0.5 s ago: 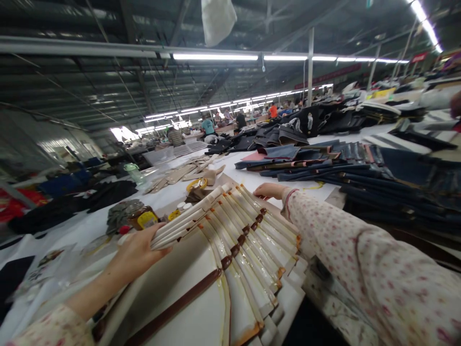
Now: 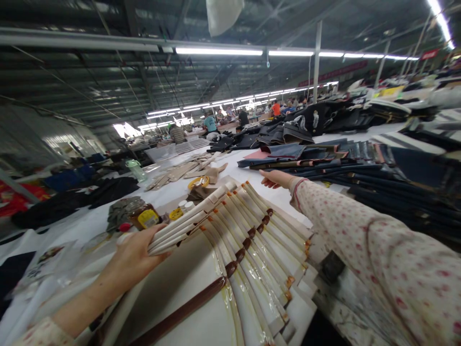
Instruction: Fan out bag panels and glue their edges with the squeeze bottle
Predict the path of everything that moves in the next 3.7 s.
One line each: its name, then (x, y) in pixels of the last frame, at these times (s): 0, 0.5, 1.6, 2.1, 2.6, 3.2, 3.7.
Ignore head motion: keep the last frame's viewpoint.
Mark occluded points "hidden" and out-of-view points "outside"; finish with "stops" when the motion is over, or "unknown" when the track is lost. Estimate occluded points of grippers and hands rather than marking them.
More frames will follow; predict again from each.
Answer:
stack of cream bag panels with brown stripes: (211, 280) (214, 279) (206, 289) (210, 287) (207, 288) (260, 243) (331, 182)

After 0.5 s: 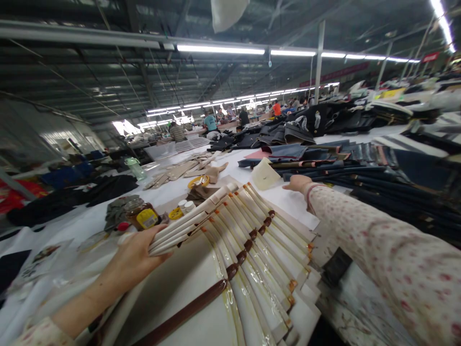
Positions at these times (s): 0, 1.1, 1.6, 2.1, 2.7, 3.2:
stack of cream bag panels with brown stripes: (215, 281) (206, 291) (211, 289) (207, 291) (264, 246) (337, 184)

